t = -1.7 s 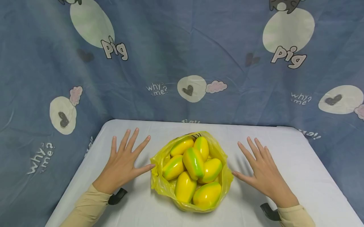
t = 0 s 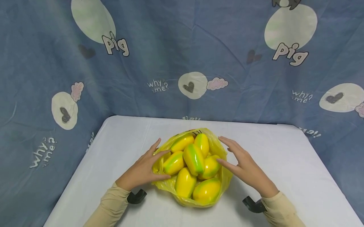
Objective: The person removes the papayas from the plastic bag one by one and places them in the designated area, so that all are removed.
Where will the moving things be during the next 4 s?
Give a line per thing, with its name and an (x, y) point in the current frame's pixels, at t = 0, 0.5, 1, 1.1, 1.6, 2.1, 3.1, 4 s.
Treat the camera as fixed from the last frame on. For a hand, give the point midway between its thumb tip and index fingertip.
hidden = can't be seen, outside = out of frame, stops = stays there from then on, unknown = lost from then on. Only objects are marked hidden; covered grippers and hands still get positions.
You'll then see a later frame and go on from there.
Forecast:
yellow-green papaya: (194, 160) (194, 160) (194, 160) (194, 160) (195, 160) (206, 151) (233, 148) (238, 150)
right hand: (212, 148) (194, 150) (186, 155) (185, 155) (187, 156) (201, 149) (229, 146) (234, 148)

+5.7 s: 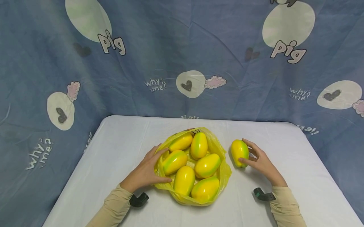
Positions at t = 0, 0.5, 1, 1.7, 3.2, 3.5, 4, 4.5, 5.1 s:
yellow-green papaya: (239, 153) (241, 154) (240, 153) (230, 153) stops
right hand: (235, 148) (235, 148) (235, 148) (236, 147) (230, 136) (223, 135) (212, 135) (201, 138) (194, 137)

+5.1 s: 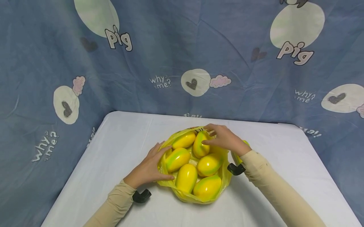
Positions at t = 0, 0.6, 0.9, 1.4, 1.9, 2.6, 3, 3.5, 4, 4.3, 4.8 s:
yellow-green papaya: (201, 144) (201, 144) (201, 146) (200, 146) (200, 145) (200, 143) (199, 142) (200, 142) (203, 141) (206, 140) (215, 137)
right hand: (197, 136) (193, 136) (191, 138) (190, 140) (190, 141) (190, 139) (190, 138) (191, 137) (193, 136) (197, 135) (208, 133)

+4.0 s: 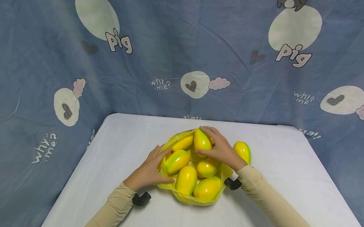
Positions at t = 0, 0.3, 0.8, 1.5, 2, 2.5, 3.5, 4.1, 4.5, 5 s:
yellow-green papaya: (202, 143) (206, 141) (215, 139) (226, 140) (236, 142) (244, 142) (263, 148) (264, 152) (261, 154) (260, 156)
right hand: (192, 138) (197, 137) (207, 135) (219, 136) (230, 138) (238, 138) (256, 142) (257, 146) (253, 149) (251, 151)

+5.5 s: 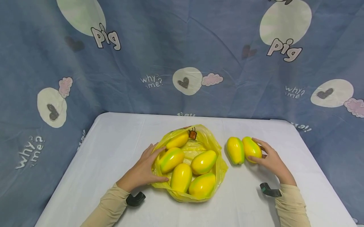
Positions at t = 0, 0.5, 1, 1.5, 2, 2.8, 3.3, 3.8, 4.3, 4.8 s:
right hand: (244, 147) (244, 146) (245, 146) (249, 145) (251, 141) (245, 138) (233, 143) (215, 149) (203, 156) (201, 153)

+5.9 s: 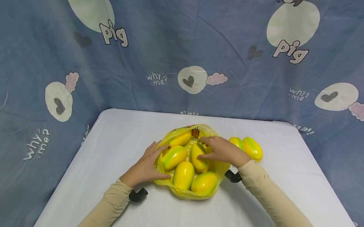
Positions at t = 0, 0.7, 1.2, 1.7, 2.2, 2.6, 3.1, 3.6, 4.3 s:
yellow-green papaya: (200, 158) (199, 158) (199, 158) (199, 158) (199, 156) (200, 153) (206, 148) (217, 144) (233, 141)
right hand: (192, 150) (188, 153) (187, 154) (187, 154) (188, 152) (190, 149) (196, 145) (207, 141) (225, 136)

